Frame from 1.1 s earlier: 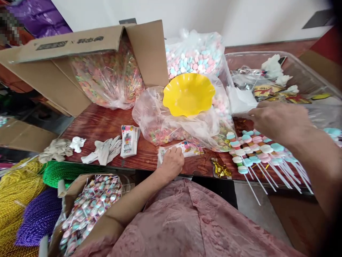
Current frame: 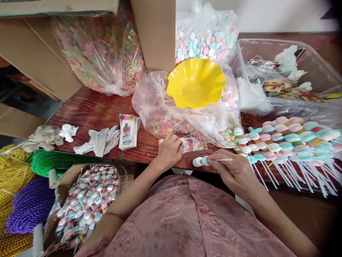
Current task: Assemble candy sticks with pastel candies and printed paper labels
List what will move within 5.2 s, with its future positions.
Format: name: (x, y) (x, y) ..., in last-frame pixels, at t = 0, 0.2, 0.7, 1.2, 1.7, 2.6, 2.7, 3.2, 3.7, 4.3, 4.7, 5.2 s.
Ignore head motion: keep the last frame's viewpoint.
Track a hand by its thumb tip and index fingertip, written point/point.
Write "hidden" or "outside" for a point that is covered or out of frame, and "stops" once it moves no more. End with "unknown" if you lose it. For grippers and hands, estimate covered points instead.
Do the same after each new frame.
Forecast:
pastel candy skewer with blue bottom candy: (203, 161) (207, 164) (208, 163) (214, 143) (227, 144) (210, 148) (208, 149) (215, 150) (208, 148) (200, 147) (197, 147) (196, 154)
clear printed candy wrapper: (184, 145) (184, 145) (183, 147) (182, 148) (188, 145) (184, 148) (184, 148) (186, 148) (190, 147) (190, 145) (190, 145) (187, 152)
left hand: (182, 146)/(182, 147) (181, 147)/(182, 149) (178, 145)/(178, 150) (182, 142)/(180, 144) (180, 149)/(182, 149) (186, 140)/(187, 142) (187, 141)/(187, 142) (189, 147)/(190, 147) (191, 148)/(193, 148) (204, 159)/(197, 151) (207, 160)/(194, 150) (200, 169)/(191, 159)
right hand: (213, 160)/(207, 165) (217, 163)/(212, 168) (220, 165)/(215, 166) (245, 148)/(243, 148) (259, 153)/(259, 153) unknown

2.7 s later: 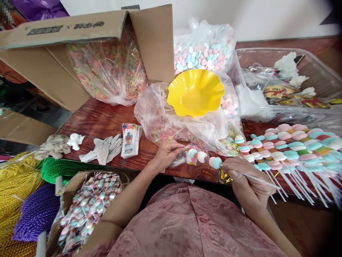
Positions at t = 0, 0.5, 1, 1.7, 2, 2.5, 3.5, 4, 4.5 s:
pastel candy skewer with blue bottom candy: (206, 158) (213, 160) (206, 158) (198, 156) (195, 157) (194, 164) (194, 159) (193, 166) (191, 162)
clear printed candy wrapper: (184, 156) (187, 157) (190, 156) (190, 155) (190, 155) (187, 162) (190, 159) (188, 166) (189, 162)
left hand: (187, 150)/(187, 151) (188, 156)/(189, 156) (190, 157)/(192, 157) (204, 168)/(196, 160) (206, 170)/(193, 159) (198, 180)/(191, 168) (203, 174)/(198, 158) (206, 182)/(198, 170) (204, 175)/(199, 165)
right hand: (231, 170)/(228, 168) (244, 173)/(240, 171) (235, 166)/(230, 164) (217, 148)/(216, 153) (208, 150)/(210, 157) (218, 164)/(213, 168) (211, 150)/(214, 157) (208, 165)/(210, 172) (197, 154)/(199, 161)

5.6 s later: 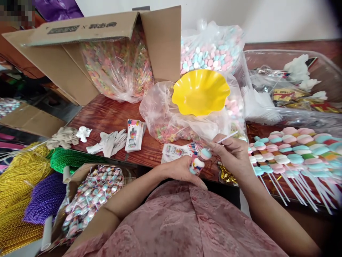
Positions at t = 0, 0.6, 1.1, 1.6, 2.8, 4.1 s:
pastel candy skewer with blue bottom candy: (198, 162) (195, 157) (196, 154) (192, 158) (184, 173) (193, 164)
clear printed candy wrapper: (196, 166) (192, 158) (192, 155) (188, 160) (181, 177) (192, 164)
left hand: (209, 192)/(197, 177) (201, 177)/(198, 166) (196, 166)/(190, 158) (199, 175)/(195, 166) (199, 176)/(191, 177) (205, 174)/(202, 167)
right hand: (210, 144)/(211, 151) (205, 146)/(207, 153) (213, 141)/(214, 150) (205, 148)/(207, 154) (197, 160)/(198, 166) (207, 152)/(201, 150)

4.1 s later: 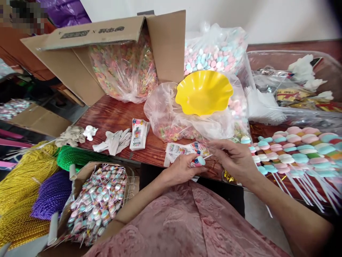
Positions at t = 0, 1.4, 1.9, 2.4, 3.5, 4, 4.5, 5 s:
pastel candy skewer with blue bottom candy: (197, 162) (203, 158) (192, 176) hidden (189, 160) (188, 157) (197, 156) (194, 160)
clear printed candy wrapper: (196, 162) (203, 158) (192, 176) hidden (189, 160) (187, 158) (197, 156) (193, 161)
gold twist tie: hidden hidden hidden hidden hidden (213, 153) (204, 154) (204, 148)
left hand: (209, 172)/(206, 165) (205, 154)/(201, 162) (205, 170)/(195, 178) (198, 175)/(196, 178) (199, 153)/(194, 159) (200, 146)/(197, 150) (206, 149)/(202, 154) (205, 151)/(203, 155)
right hand: (211, 150)/(205, 148) (209, 158)/(210, 152) (212, 167)/(206, 162) (207, 173)/(205, 179) (210, 164)/(213, 164) (217, 149)/(212, 148) (207, 149)/(205, 151) (206, 150)/(205, 152)

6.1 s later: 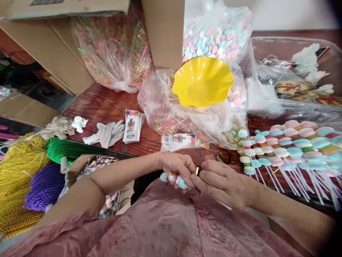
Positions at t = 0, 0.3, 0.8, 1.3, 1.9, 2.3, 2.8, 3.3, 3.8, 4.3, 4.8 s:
pastel candy skewer with blue bottom candy: (176, 179) (177, 178) (195, 122) (159, 160) hidden hidden hidden hidden hidden hidden hidden
clear printed candy wrapper: (176, 179) (177, 178) (195, 122) (159, 160) hidden hidden hidden hidden hidden hidden hidden
gold twist tie: (197, 171) (188, 177) (191, 142) hidden hidden hidden hidden hidden hidden hidden hidden
left hand: (194, 191)/(193, 189) (187, 188)/(187, 186) (202, 154)/(200, 153) (161, 164)/(162, 167) (184, 148)/(185, 146) (185, 142)/(184, 144) (182, 143)/(183, 144) (185, 144)/(185, 142) (187, 142)/(190, 140) (185, 144)/(188, 141) (183, 142)/(184, 143)
right hand: (207, 190)/(195, 187) (197, 188)/(193, 187) (195, 143)/(195, 150) (163, 158)/(163, 166) (210, 152)/(205, 151) (264, 153)/(262, 158) (260, 164)/(261, 170) (260, 169)/(260, 167) (259, 173)/(258, 166) (266, 174)/(266, 169) (254, 167)/(253, 169)

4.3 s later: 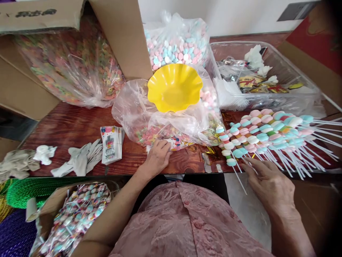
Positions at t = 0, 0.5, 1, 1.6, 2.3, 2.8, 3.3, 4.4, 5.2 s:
pastel candy skewer with white bottom candy: (234, 143) (234, 143) (215, 146) (191, 147) (187, 148) (183, 153) (182, 153) (177, 159) (176, 165)
clear printed candy wrapper: (168, 144) (168, 144) (167, 146) (170, 146) (166, 147) (172, 147) (171, 148) (173, 158) (176, 164)
left hand: (170, 151)/(172, 147) (167, 149)/(168, 150) (163, 145)/(161, 149) (165, 144)/(167, 147) (166, 145)/(165, 146) (170, 151)/(171, 152) (170, 152)/(172, 152) (185, 171)/(178, 164) (186, 181)/(181, 172)
right hand: (245, 163)/(244, 157) (234, 158)/(234, 160) (241, 164)/(241, 163) (217, 159)/(216, 161) (214, 157)/(214, 161) (212, 156)/(212, 159) (211, 159)/(210, 163) (207, 160)/(203, 163) (194, 163)/(192, 167)

